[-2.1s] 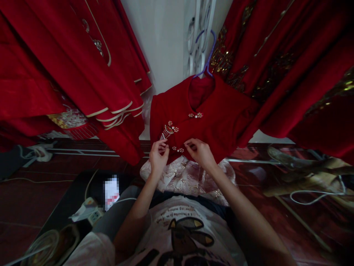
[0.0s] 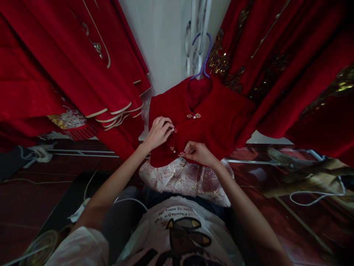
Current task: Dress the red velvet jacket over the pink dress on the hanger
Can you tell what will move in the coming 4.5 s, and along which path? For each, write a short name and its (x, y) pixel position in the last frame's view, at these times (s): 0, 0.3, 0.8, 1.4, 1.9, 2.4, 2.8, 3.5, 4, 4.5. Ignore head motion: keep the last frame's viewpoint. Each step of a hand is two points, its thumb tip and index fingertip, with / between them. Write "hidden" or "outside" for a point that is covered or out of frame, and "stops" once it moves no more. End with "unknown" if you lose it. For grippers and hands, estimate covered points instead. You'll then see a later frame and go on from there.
red velvet jacket: (199, 125) (198, 125) (200, 126) (199, 127) (199, 127) (200, 103) (203, 98) (209, 99) (209, 112) (175, 116)
pink brocade dress: (185, 180) (185, 180) (185, 180) (185, 180) (185, 180) (185, 180) (185, 180) (185, 180) (193, 155) (192, 155)
left hand: (173, 131)/(174, 128) (175, 128)/(177, 127) (195, 117)/(197, 116) (195, 116)/(196, 117) (193, 114)/(195, 115) (166, 105)/(164, 108) (168, 106)/(166, 108) (167, 106)/(165, 108) (160, 98)/(159, 106) (161, 100)/(160, 106)
right hand: (183, 155)/(185, 153) (183, 155)/(186, 153) (185, 156)/(187, 153) (202, 120)/(203, 120) (189, 101)/(192, 94) (210, 111)/(227, 100) (231, 101)/(245, 86) (243, 95)/(248, 87) unknown

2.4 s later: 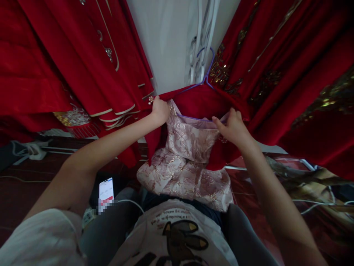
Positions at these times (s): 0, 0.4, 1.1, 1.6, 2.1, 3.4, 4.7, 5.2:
red velvet jacket: (202, 109) (205, 104) (210, 106) (210, 118) (178, 119) stops
left hand: (169, 109)/(167, 112) (170, 110)/(169, 112) (170, 110)/(167, 111) (164, 102)/(163, 110) (166, 104)/(163, 109) (179, 123)/(175, 124) (151, 117)/(151, 122) (150, 114)/(151, 120)
right hand: (211, 117)/(226, 107) (231, 109)/(243, 96) (241, 104)/(246, 98) unknown

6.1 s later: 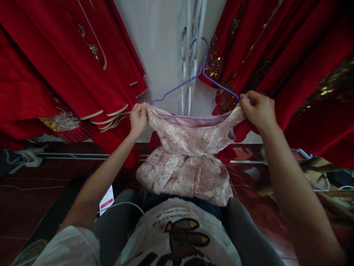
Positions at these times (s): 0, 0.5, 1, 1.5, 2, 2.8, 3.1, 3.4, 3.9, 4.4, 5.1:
red velvet jacket: (157, 140) (157, 140) (154, 135) (153, 123) (160, 120) (156, 120) (155, 118) (156, 119) (155, 118) (159, 115) (168, 109)
purple clothes hanger: (202, 75) (200, 75) (200, 75) (201, 75) (197, 76) (196, 73) (194, 75) stops
left hand: (145, 104)/(148, 110) (152, 91)/(159, 101) (157, 121)/(158, 123) (163, 85)/(163, 89) (173, 90)/(171, 94) (168, 89)/(171, 92) (163, 85)/(169, 85) (165, 87)/(171, 86) (168, 88)/(173, 89) (173, 92)/(176, 94) (172, 94)/(175, 96)
right hand: (241, 98)/(242, 103) (234, 94)/(231, 102) (229, 95)/(231, 103) (228, 98)/(231, 104) (222, 101)/(221, 106) (189, 108)/(184, 112) (182, 103)/(179, 107) (182, 101)/(180, 109) (180, 103)/(180, 107) (184, 107)/(181, 101) (191, 113)/(191, 110)

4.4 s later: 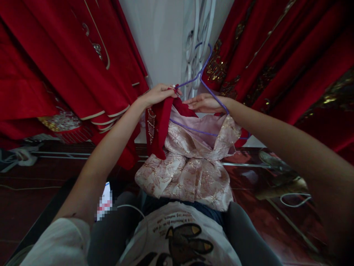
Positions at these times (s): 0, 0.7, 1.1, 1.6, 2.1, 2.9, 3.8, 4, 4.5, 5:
red velvet jacket: (165, 118) (174, 112) (188, 106) (202, 111) (203, 112) (202, 126) stops
left hand: (178, 95)/(180, 96) (177, 96)/(179, 99) (177, 96)/(176, 101) (176, 102)/(174, 107) (175, 116)/(177, 117) (194, 129)/(189, 132) (192, 128)/(192, 127) (194, 126)/(192, 128) stops
right hand: (188, 110)/(185, 104) (195, 117)/(195, 113) (219, 93)/(218, 89) (284, 102)/(276, 97) (246, 115)/(246, 107) (200, 131)/(203, 121) (197, 122)/(194, 116) (198, 122)/(195, 116) stops

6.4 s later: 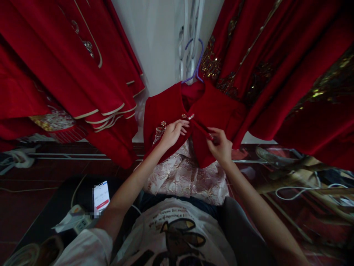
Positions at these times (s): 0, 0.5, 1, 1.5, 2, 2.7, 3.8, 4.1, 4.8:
left hand: (182, 122)/(189, 123) (166, 130)/(161, 125) (166, 126)/(166, 125) (169, 127)/(168, 123) (168, 127)/(167, 125) (163, 145)/(160, 140) (168, 150)/(166, 146) stops
right hand: (207, 138)/(208, 127) (191, 144)/(186, 136) (173, 129)/(171, 121) (172, 126)/(171, 121) (173, 124)/(171, 122) (187, 144)/(183, 143) (171, 149)/(169, 144) (171, 144)/(170, 143) (171, 144)/(169, 143)

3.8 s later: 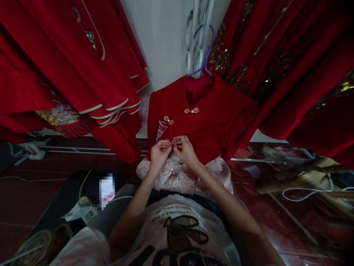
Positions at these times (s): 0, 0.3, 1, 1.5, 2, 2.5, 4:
left hand: (172, 146)/(170, 143) (171, 145)/(170, 142) (171, 144)/(171, 142) (168, 144)/(168, 143) (173, 144)/(171, 143) (178, 152)/(177, 151) (194, 113)/(196, 109)
right hand: (175, 146)/(174, 140) (175, 141)/(174, 140) (176, 141)/(173, 140) (186, 143)/(183, 140) (181, 147)/(176, 143) (178, 153)/(179, 147) (197, 159)/(197, 157)

